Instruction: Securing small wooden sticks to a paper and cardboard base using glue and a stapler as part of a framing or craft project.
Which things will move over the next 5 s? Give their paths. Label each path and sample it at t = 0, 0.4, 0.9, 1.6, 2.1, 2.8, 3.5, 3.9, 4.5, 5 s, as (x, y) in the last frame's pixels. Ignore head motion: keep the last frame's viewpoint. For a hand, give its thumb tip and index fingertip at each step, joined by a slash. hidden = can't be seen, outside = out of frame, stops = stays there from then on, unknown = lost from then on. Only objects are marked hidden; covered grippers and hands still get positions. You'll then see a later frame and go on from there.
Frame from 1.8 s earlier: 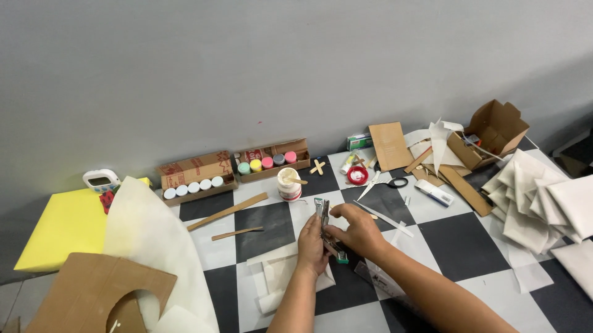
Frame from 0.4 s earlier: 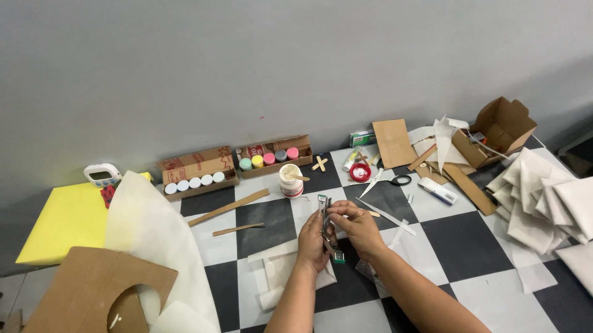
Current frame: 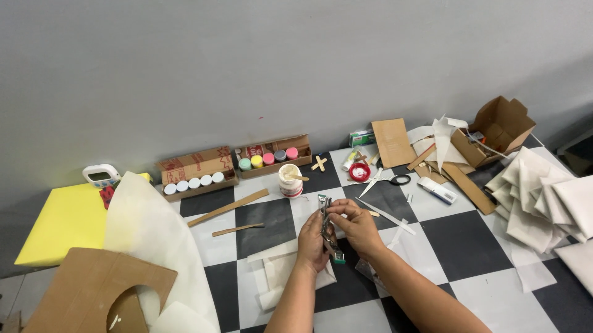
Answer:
green and silver stapler: (329, 231) (329, 231) (320, 225) (340, 211) (342, 212) (337, 217) (336, 215) (338, 214) (339, 211) (332, 220)
left hand: (319, 213)/(329, 211) (320, 212)/(330, 211) (311, 212)/(317, 204) (319, 210)/(329, 209) (330, 217)/(330, 215) (336, 217)/(339, 216) (334, 217)/(337, 218) (333, 214)/(336, 223) (325, 212)/(331, 214) (341, 222)/(307, 202)
right hand: (329, 216)/(326, 210) (327, 216)/(325, 209) (332, 233)/(322, 209) (338, 212)/(328, 208) (345, 209)/(331, 209) (338, 204)/(330, 205) (338, 210)/(328, 202) (339, 217)/(331, 200) (345, 210)/(336, 196) (337, 229)/(328, 209)

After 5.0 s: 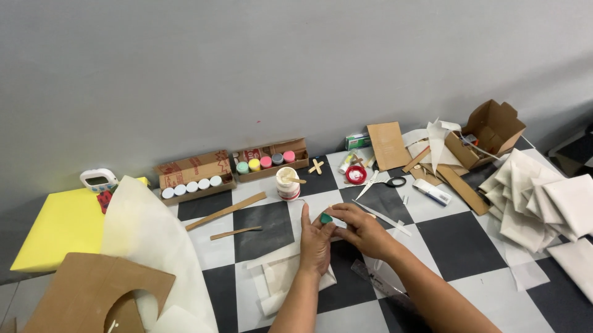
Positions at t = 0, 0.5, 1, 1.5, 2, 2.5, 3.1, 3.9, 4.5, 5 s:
green and silver stapler: (329, 221) (340, 219) (340, 222) (346, 216) (375, 217) (366, 244) (364, 274) (394, 273) (365, 248) (349, 232)
left hand: (338, 223)/(304, 204) (342, 229)/(324, 205) (346, 234)/(332, 208) (339, 226)/(332, 222) (338, 227)/(332, 229) (298, 214)/(312, 204) (300, 214)/(303, 200) (319, 266)/(319, 254) (322, 269)/(321, 254) (323, 269)/(320, 253)
right hand: (334, 230)/(325, 210) (340, 234)/(337, 204) (343, 239)/(340, 214) (352, 213)/(351, 214) (386, 182)/(381, 191) (342, 254)/(344, 242) (347, 284)/(328, 279) (376, 282)/(364, 273) (336, 251)/(330, 240) (320, 242)/(312, 231)

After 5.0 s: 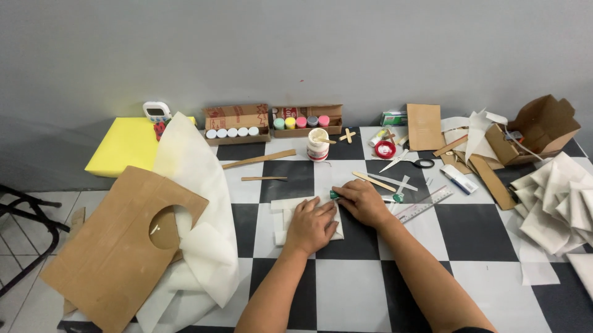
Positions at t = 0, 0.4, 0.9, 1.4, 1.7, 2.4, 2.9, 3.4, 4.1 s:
green and silver stapler: (367, 196) (367, 196) (370, 194) (370, 195) (383, 188) (376, 228) (379, 229) (393, 227) (419, 224)
white paper-wrapped cardboard square: (307, 220) (307, 219) (307, 219) (307, 219) (308, 219) (307, 218) (308, 217) (312, 227) (312, 207)
left hand: (337, 222)/(336, 209) (338, 222)/(335, 211) (337, 223)/(336, 211) (337, 222)/(336, 210) (337, 222)/(338, 210) (337, 215)/(338, 209) (344, 220)/(337, 209) (338, 209)/(328, 187) (342, 240)/(344, 243)
right hand: (338, 200)/(333, 188) (337, 199)/(333, 189) (336, 199)/(333, 190) (337, 200)/(333, 193) (357, 179)/(353, 171) (345, 229)/(339, 221) (346, 230)/(341, 223) (364, 217)/(361, 204) (390, 211)/(390, 201)

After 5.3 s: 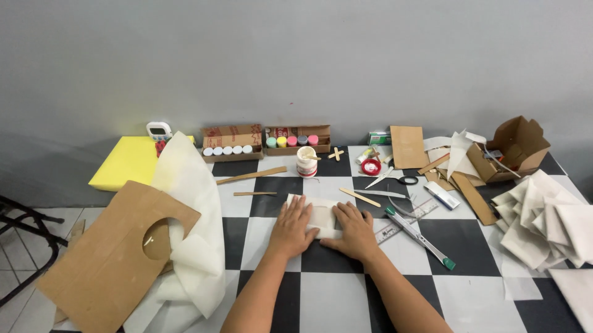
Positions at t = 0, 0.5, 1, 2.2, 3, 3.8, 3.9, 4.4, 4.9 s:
flat wooden craft stick: (359, 197) (359, 197) (355, 194) (347, 210) (345, 211) (353, 200) (344, 201) (353, 202) (353, 225)
left hand: (318, 230)/(311, 206) (337, 220)/(325, 204) (336, 215)/(337, 205) (339, 218)/(334, 197) (340, 220)/(333, 200) (334, 215)/(336, 201) (334, 215)/(336, 201) (335, 208)/(335, 200) (340, 207)/(335, 203)
right hand: (319, 242)/(335, 209) (341, 221)/(339, 203) (361, 205)/(354, 199) (354, 215)/(348, 211) (350, 212)/(344, 209) (360, 207)/(354, 202) (352, 209)/(346, 206) (362, 207)/(356, 206) (364, 227)/(357, 225)

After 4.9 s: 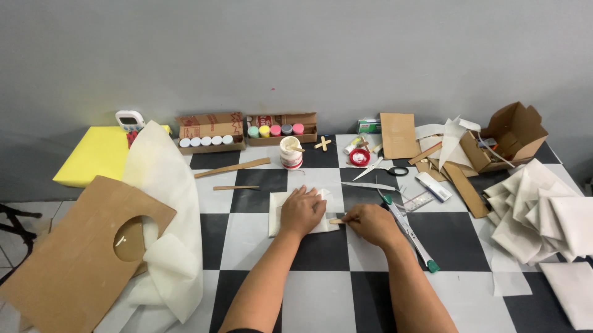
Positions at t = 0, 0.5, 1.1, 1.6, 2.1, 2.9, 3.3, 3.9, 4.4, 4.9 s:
flat wooden craft stick: (340, 221) (333, 224) (327, 226) (327, 240) (332, 231) (327, 227) (326, 229) (327, 228) (329, 228) (321, 231)
left hand: (326, 202)/(321, 197) (329, 208)/(322, 198) (324, 213)/(322, 200) (326, 205)/(321, 203) (326, 197)/(316, 206) (325, 224)/(324, 204) (325, 221)/(322, 201) (323, 214)/(326, 200) (324, 212)/(326, 199) (320, 208)/(326, 200)
right hand: (351, 224)/(344, 221) (340, 225)/(335, 223) (330, 228)/(327, 226) (334, 241)/(329, 238) (339, 233)/(334, 230) (332, 230)/(330, 229) (335, 232)/(331, 230) (330, 229)/(326, 232) (340, 227)/(336, 229) (329, 231)/(325, 232)

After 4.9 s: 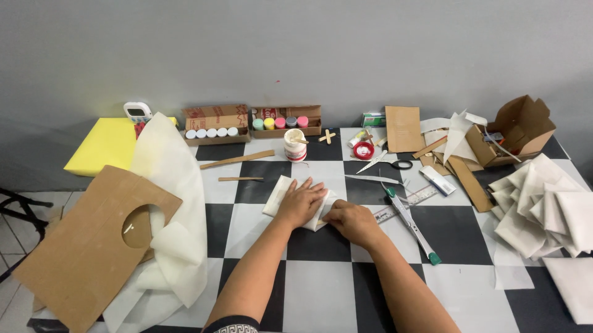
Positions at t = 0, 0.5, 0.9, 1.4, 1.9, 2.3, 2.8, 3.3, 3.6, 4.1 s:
white paper-wrapped cardboard square: (299, 203) (299, 203) (306, 194) (310, 191) stops
flat wooden craft stick: (323, 222) (329, 218) (346, 205) (366, 190) stops
left hand: (322, 199)/(328, 191) (324, 202)/(329, 192) (320, 208)/(334, 207) (293, 189)/(300, 187) (301, 224)/(298, 211) (301, 222)/(299, 217) (302, 221)/(299, 217) (298, 216)/(298, 219) (298, 216)/(298, 218) (300, 213)/(297, 225)
right hand: (331, 221)/(327, 223) (334, 215)/(332, 215) (354, 203)/(344, 198) (338, 212)/(329, 213) (333, 220)/(331, 218) (330, 218)/(330, 218) (330, 215)/(330, 215) (333, 220)/(331, 215) (332, 215)/(332, 214) (334, 214)/(335, 218)

